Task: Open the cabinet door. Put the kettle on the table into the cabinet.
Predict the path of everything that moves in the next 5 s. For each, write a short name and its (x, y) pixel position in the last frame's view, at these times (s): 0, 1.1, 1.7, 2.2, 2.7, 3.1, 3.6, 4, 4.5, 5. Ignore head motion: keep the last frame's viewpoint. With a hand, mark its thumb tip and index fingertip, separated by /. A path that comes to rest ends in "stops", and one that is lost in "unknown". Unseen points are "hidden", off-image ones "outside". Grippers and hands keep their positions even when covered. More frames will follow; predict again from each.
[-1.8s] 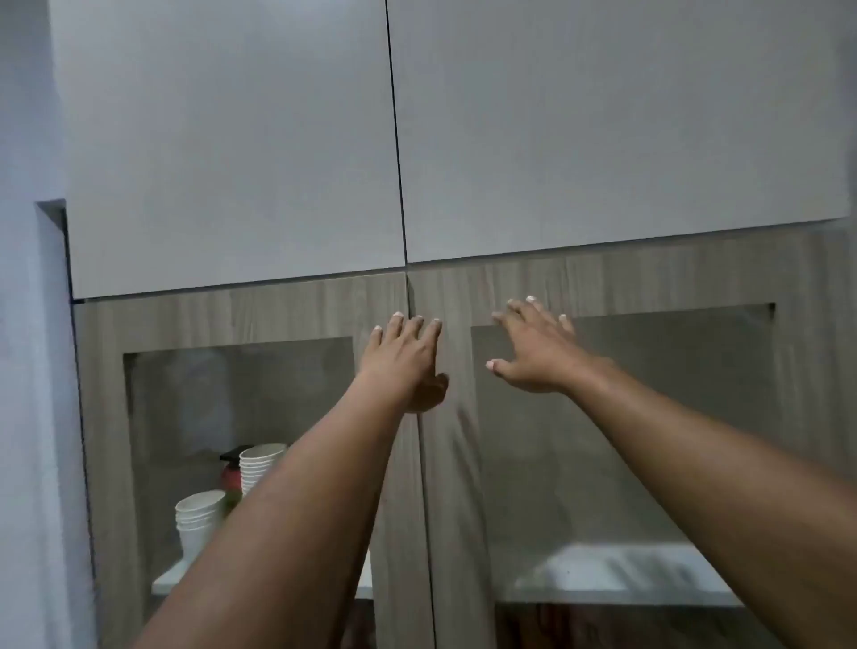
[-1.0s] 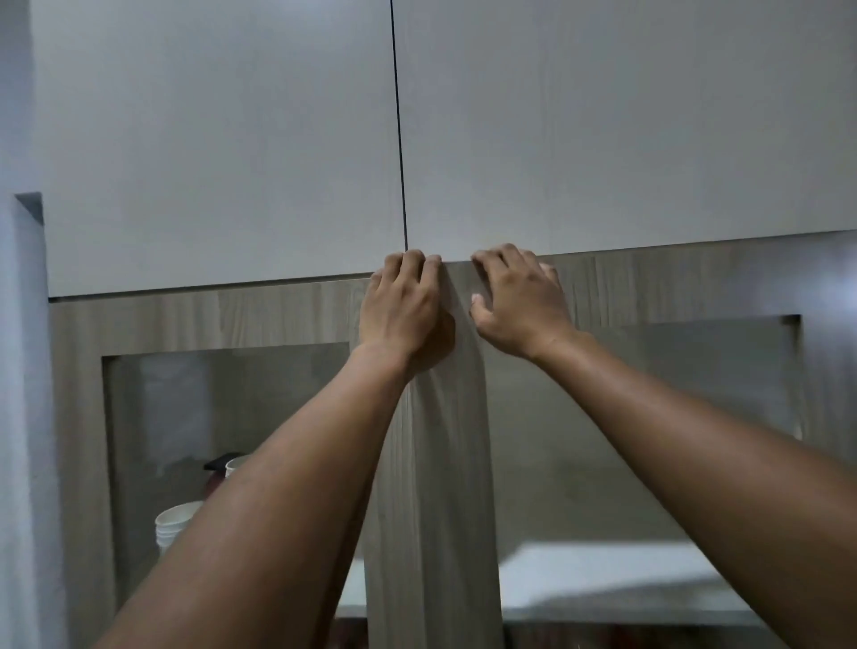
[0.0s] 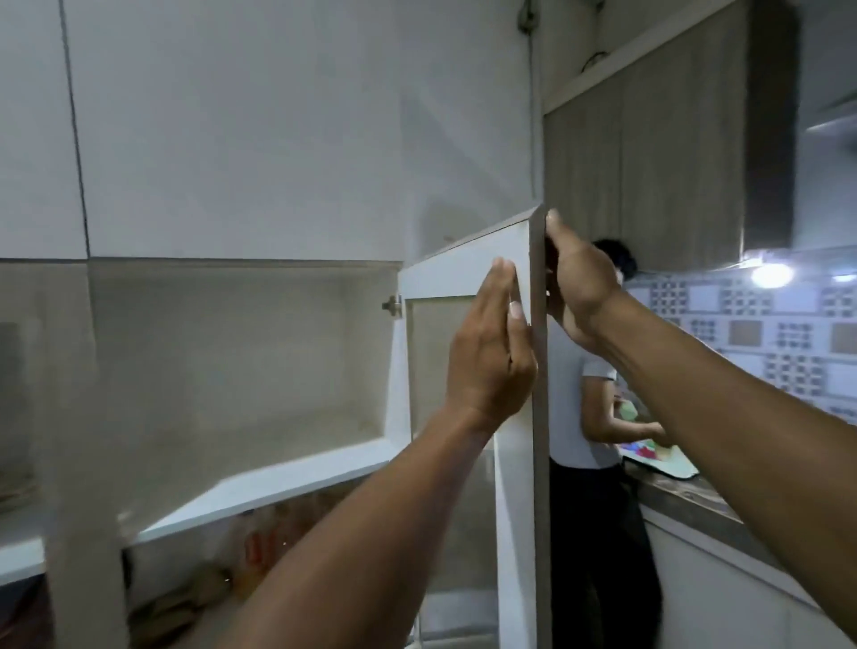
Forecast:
wood-framed glass cabinet door: (469, 495) (524, 446) (515, 464) stops
translucent pitcher with green lid: hidden hidden hidden outside outside outside outside outside outside (145, 491)
translucent pitcher with green lid: hidden hidden hidden outside outside outside outside outside outside (21, 524)
left hand: (511, 305)/(502, 260) (635, 363)/(641, 316) (485, 435)/(485, 386) outside outside outside outside outside outside (17, 482)/(39, 496)
right hand: (543, 214)/(518, 254) (667, 337)/(678, 292) (553, 375)/(556, 320) (63, 534)/(78, 472) outside outside outside outside outside (159, 450)/(160, 469)

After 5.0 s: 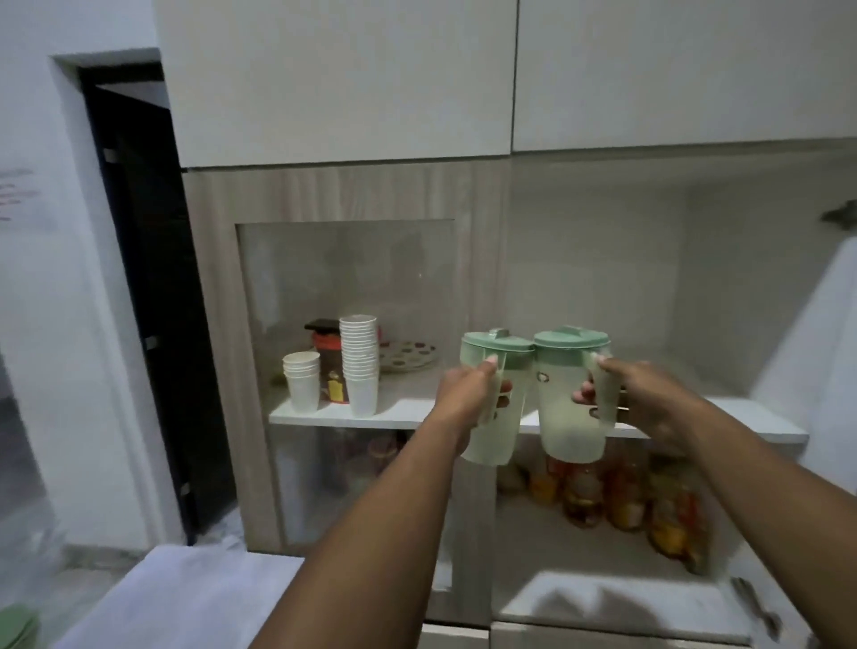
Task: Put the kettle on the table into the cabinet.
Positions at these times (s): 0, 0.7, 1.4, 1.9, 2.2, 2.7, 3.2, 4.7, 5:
translucent pitcher with green lid: (572, 395) (752, 337) (680, 330) (666, 323) stops
translucent pitcher with green lid: (493, 396) (669, 337) (624, 328) stops
left hand: (494, 359)/(500, 375) (680, 314)/(682, 325) (629, 321)/(636, 323) (627, 313)/(627, 325) (627, 306)/(610, 322) (642, 304)/(619, 311) (495, 364)/(481, 374) outside outside
right hand: (595, 358)/(588, 376) (776, 310)/(761, 320) (688, 318)/(682, 325) (672, 310)/(667, 323) (685, 306)/(687, 323) (667, 300)/(665, 312) (514, 342)/(510, 358) outside (34, 611)/(35, 639)

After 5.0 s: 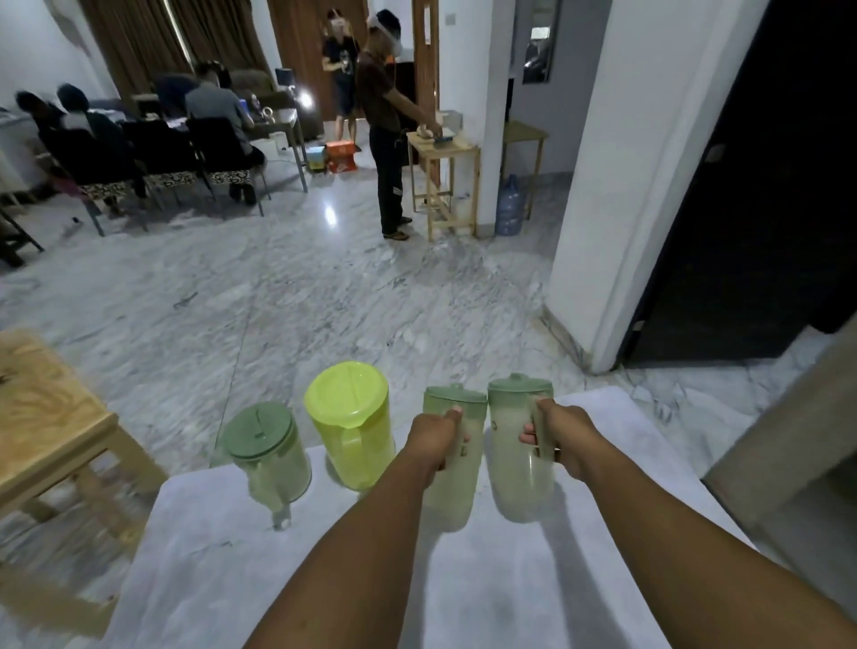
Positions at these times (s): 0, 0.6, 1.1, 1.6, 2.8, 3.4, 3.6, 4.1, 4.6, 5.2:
translucent pitcher with green lid: (521, 446) outside hidden hidden hidden hidden hidden hidden hidden hidden
translucent pitcher with green lid: (453, 455) outside hidden hidden hidden hidden hidden hidden hidden hidden
left hand: (460, 407)/(468, 432) outside unknown
right hand: (538, 400)/(529, 419) outside unknown

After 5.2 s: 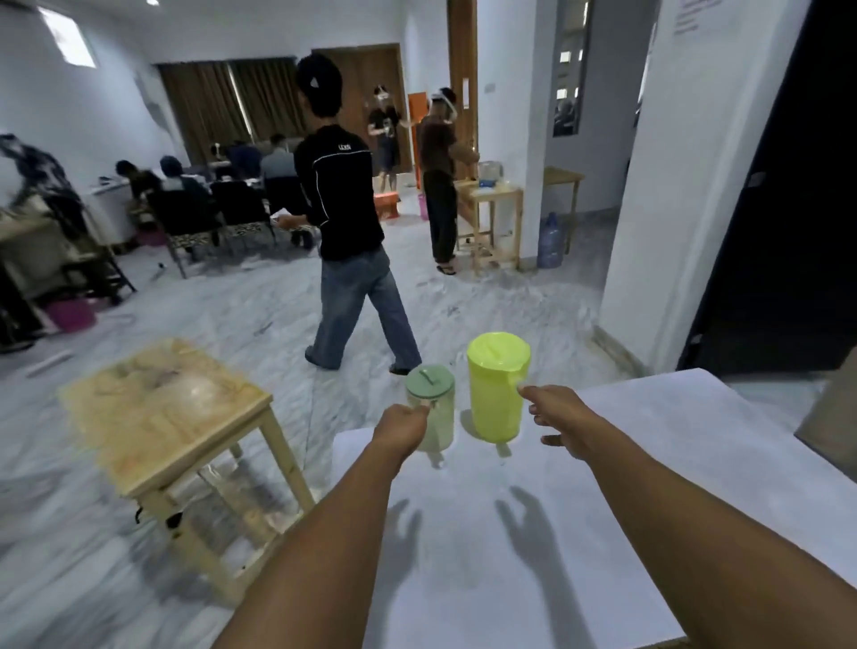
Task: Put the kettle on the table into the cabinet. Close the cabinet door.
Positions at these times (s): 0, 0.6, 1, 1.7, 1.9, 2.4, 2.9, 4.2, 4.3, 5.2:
large lime-green pitcher: (497, 387) (496, 379) (547, 391) hidden hidden hidden hidden hidden hidden hidden
translucent pitcher with green lid: (431, 405) (431, 396) (468, 402) outside hidden hidden hidden hidden hidden hidden
left hand: (424, 400)/(415, 417) (441, 407)/(447, 422) (478, 381)/(481, 397) unknown
right hand: (516, 386)/(523, 399) (504, 364)/(503, 385) (561, 363)/(556, 389) unknown

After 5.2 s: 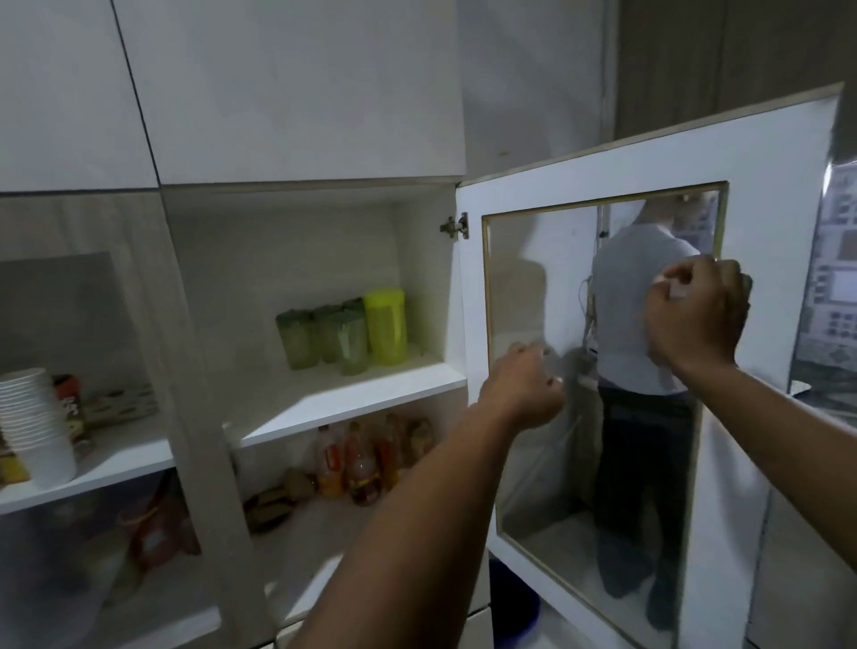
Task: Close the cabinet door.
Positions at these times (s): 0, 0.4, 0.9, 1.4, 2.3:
wood-framed glass cabinet door: (603, 415) (644, 399) (659, 422) (532, 432) (344, 395)
left hand: (560, 381)/(548, 347) (769, 380)/(745, 307) (780, 351)/(731, 274) (485, 366)/(454, 308) (221, 387)/(207, 337)
right hand: (666, 281)/(670, 281) outside/(811, 246) (816, 221)/(742, 274) (517, 286)/(482, 308) (248, 370)/(238, 326)

